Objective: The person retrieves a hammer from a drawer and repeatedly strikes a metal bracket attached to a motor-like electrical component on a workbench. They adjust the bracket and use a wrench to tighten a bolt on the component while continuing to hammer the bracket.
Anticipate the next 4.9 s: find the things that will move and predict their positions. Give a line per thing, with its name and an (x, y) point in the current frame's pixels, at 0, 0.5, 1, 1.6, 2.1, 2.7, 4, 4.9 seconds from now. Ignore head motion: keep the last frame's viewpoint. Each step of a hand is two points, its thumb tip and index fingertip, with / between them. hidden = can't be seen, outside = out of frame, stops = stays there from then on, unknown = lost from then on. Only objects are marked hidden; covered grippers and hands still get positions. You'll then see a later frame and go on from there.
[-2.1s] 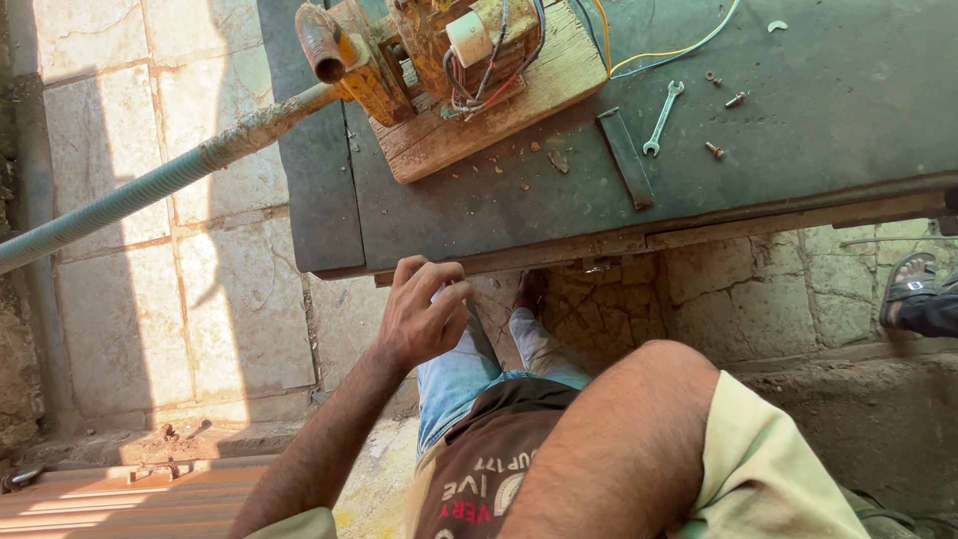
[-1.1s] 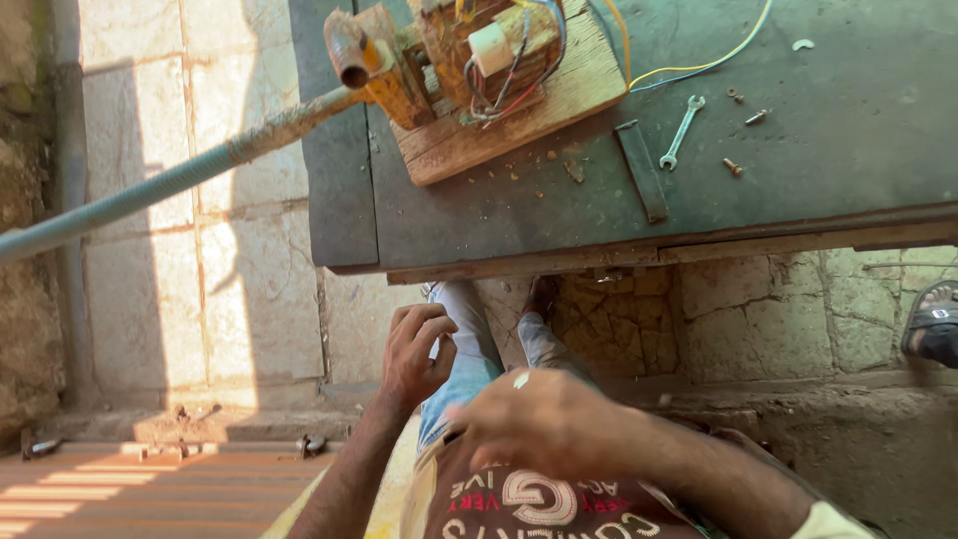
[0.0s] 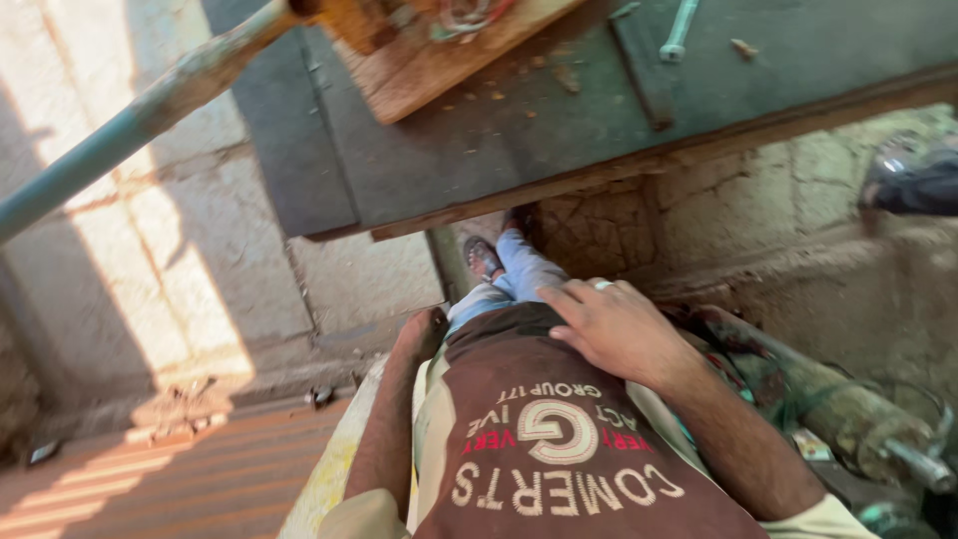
flat steel chisel-like bracket: hidden hidden hidden hidden hidden hidden (807, 295) (894, 256)
metal tool drawer: hidden hidden hidden (952, 78) (952, 78) hidden outside outside
left hand: (448, 322)/(444, 321) (428, 317)/(436, 305) (538, 242)/(531, 249) (839, 147)/(811, 151) outside outside (828, 294)/(799, 306) (924, 254)/(899, 258)
right hand: (553, 339)/(541, 292) (586, 283)/(595, 266) (710, 293)/(711, 288) outside outside outside outside outside

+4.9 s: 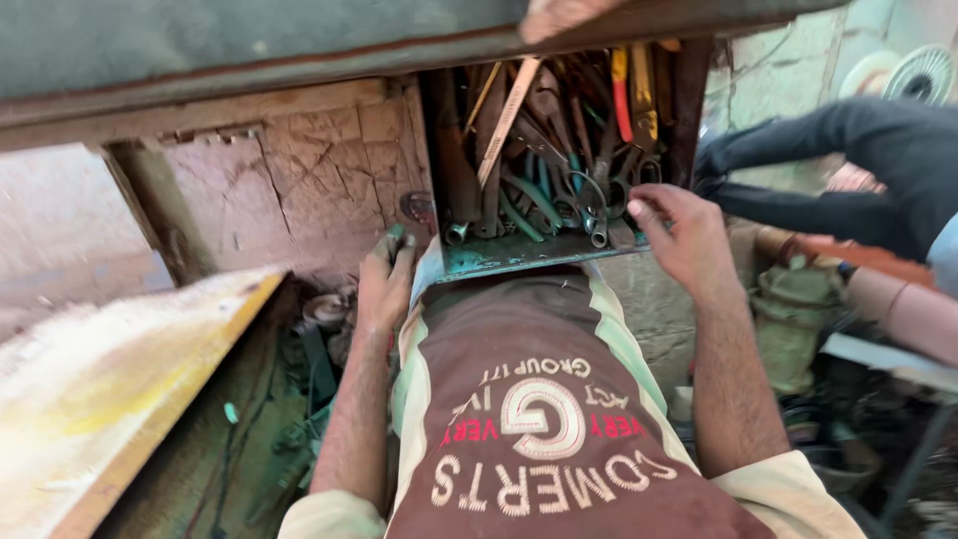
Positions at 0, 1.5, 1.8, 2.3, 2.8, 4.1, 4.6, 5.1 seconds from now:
heavy steel bar used as a hammer: hidden hidden hidden hidden hidden (732, 219) (766, 265) (662, 235)
flat steel chisel-like bracket: (394, 243) (442, 240) (442, 248) (455, 246) (472, 260) (452, 217) (458, 235) hidden
metal tool drawer: (557, 157) (587, 132) stops
left hand: (412, 244)/(411, 247) (458, 236)/(445, 252) (459, 245)/(452, 253) (472, 244)/(460, 256) (488, 256)/(477, 262) (458, 218)/(465, 225) (473, 226)/(478, 228) (427, 217)/(436, 211)
right hand: (631, 211)/(636, 196) (675, 131)/(695, 102) (589, 129)/(647, 75) (648, 101)/(687, 67) (578, 170)/(608, 120) (716, 280)/(712, 270) (716, 297)/(724, 301) (636, 267)/(651, 268)

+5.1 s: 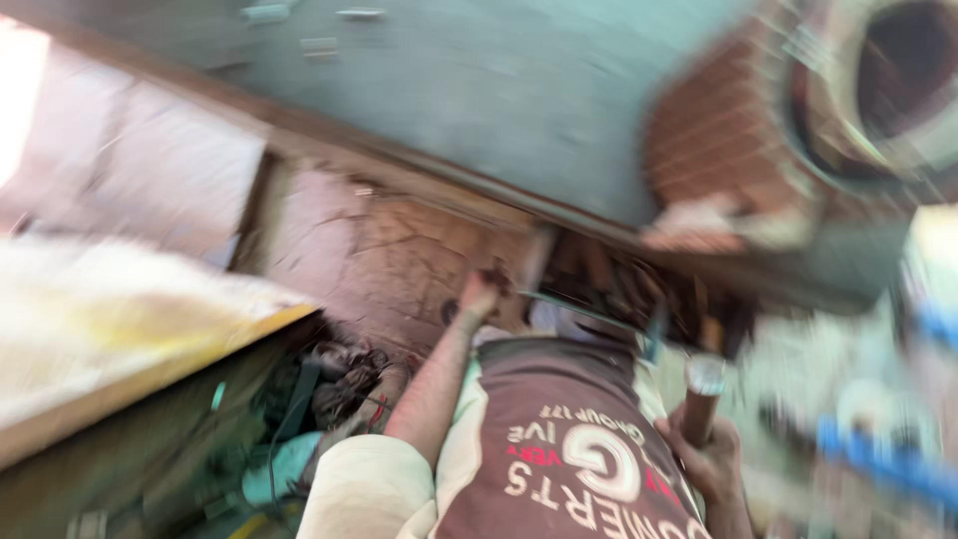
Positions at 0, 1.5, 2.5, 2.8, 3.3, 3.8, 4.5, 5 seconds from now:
heavy steel bar used as a hammer: (699, 404) (238, 77) (183, 74) (175, 53) (159, 16) (172, 24) outside outside
left hand: (502, 276)/(511, 276) outside outside outside outside outside outside outside
right hand: (663, 419)/(676, 427) (207, 90)/(240, 55) (127, 117)/(170, 81) (132, 71)/(184, 56) (62, 72)/(113, 45) (79, 76)/(126, 49) outside outside

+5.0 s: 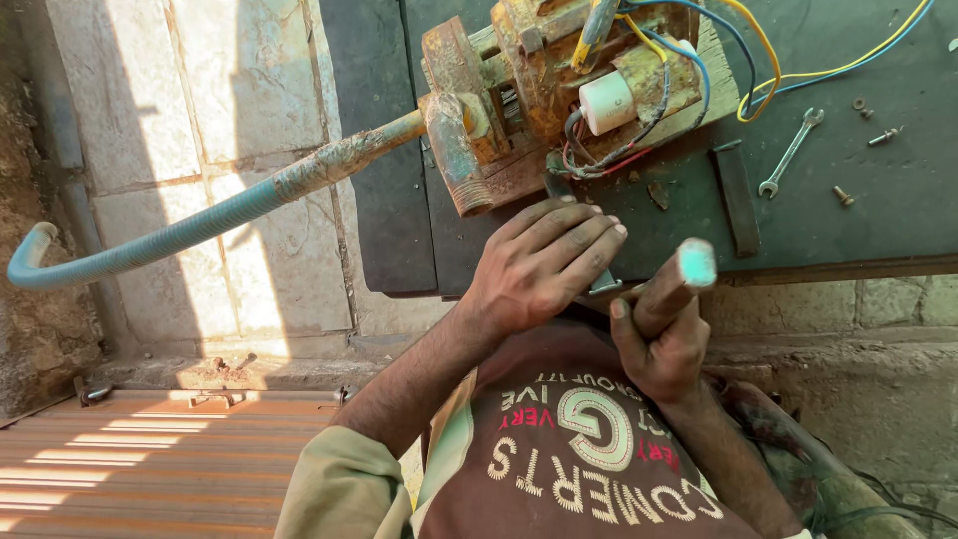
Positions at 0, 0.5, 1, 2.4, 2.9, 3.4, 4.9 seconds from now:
heavy steel bar used as a hammer: (669, 293) (667, 292) (664, 289) (652, 289) (646, 293) (641, 305) (662, 288)
flat steel chisel-like bracket: (579, 234) (578, 223) (575, 221) (577, 219) (580, 210) (580, 217) (579, 219)
left hand: (593, 248)/(616, 218) (579, 230)/(603, 195) (575, 229)/(601, 190) (577, 228)/(601, 191) (572, 221)/(600, 183) (577, 227)/(603, 190) (579, 234)/(606, 197)
right hand: (617, 307)/(642, 288) (620, 310)/(644, 293) (617, 309)/(642, 288) (610, 310)/(635, 289) (612, 314)/(638, 299) (592, 314)/(603, 314) (611, 305)/(625, 299)

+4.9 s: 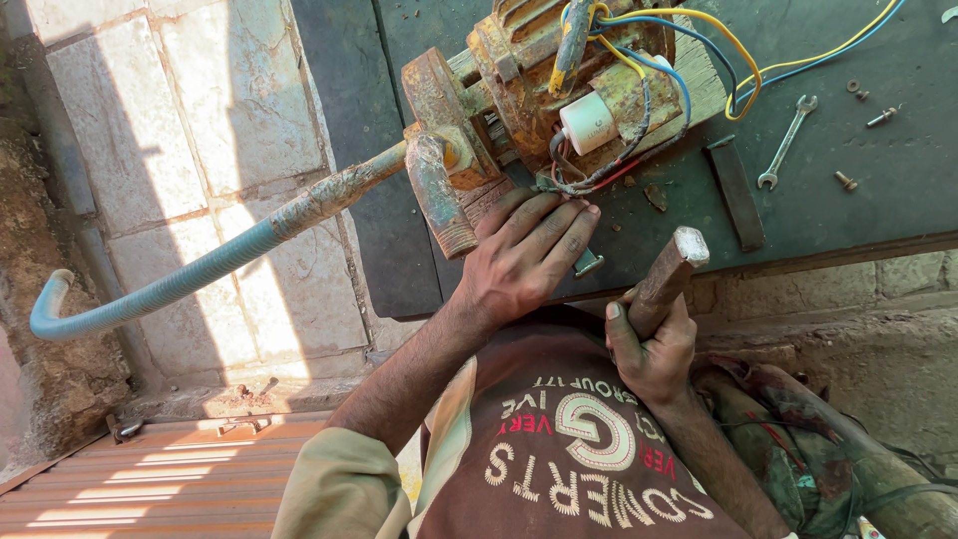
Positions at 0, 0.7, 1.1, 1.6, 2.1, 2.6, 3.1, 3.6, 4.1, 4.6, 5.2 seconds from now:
heavy steel bar used as a hammer: (663, 284) (640, 295) (832, 506) (712, 300) (668, 303) (661, 297) stops
flat steel chisel-like bracket: (567, 229) (566, 222) (570, 221) (565, 261) (548, 244) (553, 238) (554, 233) stops
left hand: (569, 244)/(591, 206) (563, 230)/(587, 194) (564, 228)/(591, 196) (571, 276)/(598, 246) (566, 269)/(592, 238) (560, 252)/(588, 215) (563, 246)/(587, 212) stops
right hand: (614, 306)/(627, 299) (603, 311)/(622, 291) (658, 338)/(664, 344) (642, 316)/(658, 316) (617, 321)/(631, 321) (615, 315)/(629, 313) (613, 311)/(627, 308) stops

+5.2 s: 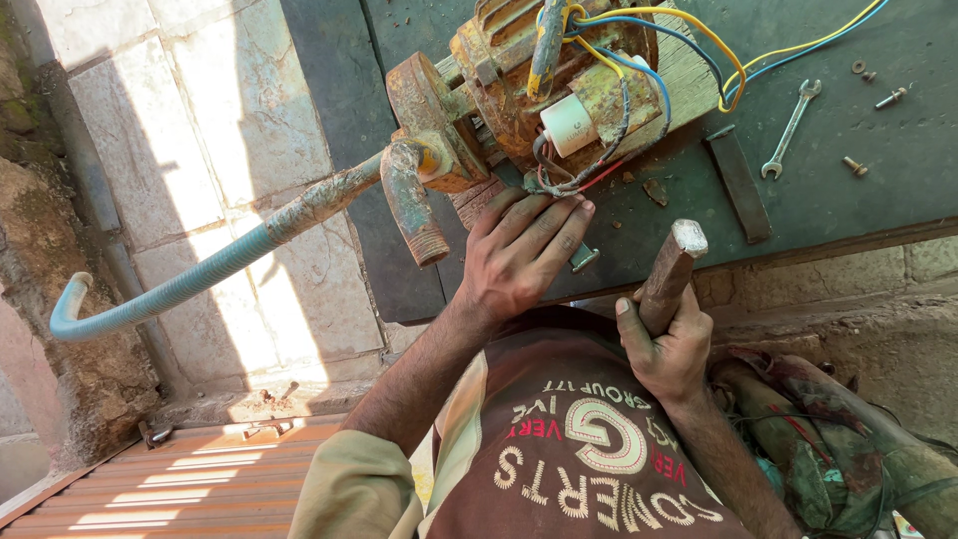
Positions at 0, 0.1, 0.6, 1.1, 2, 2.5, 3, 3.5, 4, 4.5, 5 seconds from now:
heavy steel bar used as a hammer: (669, 280) (670, 281) (672, 281) (591, 283) (680, 282) (663, 271) (651, 269) (649, 267) (648, 264) (648, 267) (665, 304)
flat steel chisel-like bracket: (557, 222) (557, 223) (564, 217) (559, 229) (553, 253) (536, 235) (537, 224) (538, 225) stops
left hand: (566, 234)/(588, 201) (566, 234)/(587, 201) (562, 217)/(583, 187) (553, 231)/(582, 200) (556, 271)/(582, 246) (544, 251)/(565, 230) (544, 234)/(564, 212) (543, 234)/(565, 208) stops
right hand: (626, 302)/(640, 295) (625, 302)/(641, 296) (623, 305)/(639, 298) (554, 301)/(571, 283) (615, 303)/(625, 309) (615, 300)/(629, 300) (612, 298)/(626, 300) (610, 296)/(623, 296) (609, 295)/(623, 294) (608, 297)/(623, 295) (605, 305)/(623, 311)

